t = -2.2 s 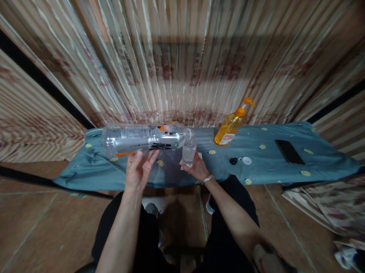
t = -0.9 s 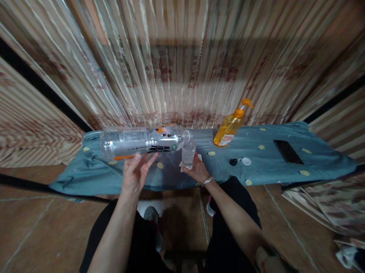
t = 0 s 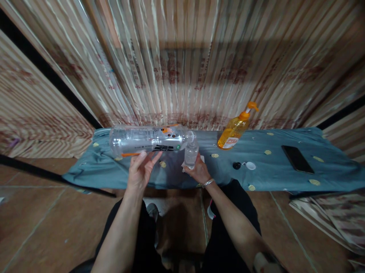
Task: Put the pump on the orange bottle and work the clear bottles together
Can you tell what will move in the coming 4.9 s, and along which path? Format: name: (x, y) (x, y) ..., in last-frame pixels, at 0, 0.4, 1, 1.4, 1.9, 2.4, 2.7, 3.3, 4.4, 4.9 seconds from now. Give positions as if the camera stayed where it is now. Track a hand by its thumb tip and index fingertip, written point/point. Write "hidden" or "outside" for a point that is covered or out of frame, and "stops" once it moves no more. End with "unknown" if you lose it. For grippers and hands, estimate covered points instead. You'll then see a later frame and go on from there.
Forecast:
left hand: (147, 152)/(143, 155) (147, 152)/(143, 154) (145, 153)/(141, 154) (146, 153)/(142, 155) (146, 153)/(141, 155) (146, 153)/(142, 153) (147, 153)/(144, 154) (151, 151)/(148, 151) (155, 152)/(146, 148) (155, 152)/(147, 148)

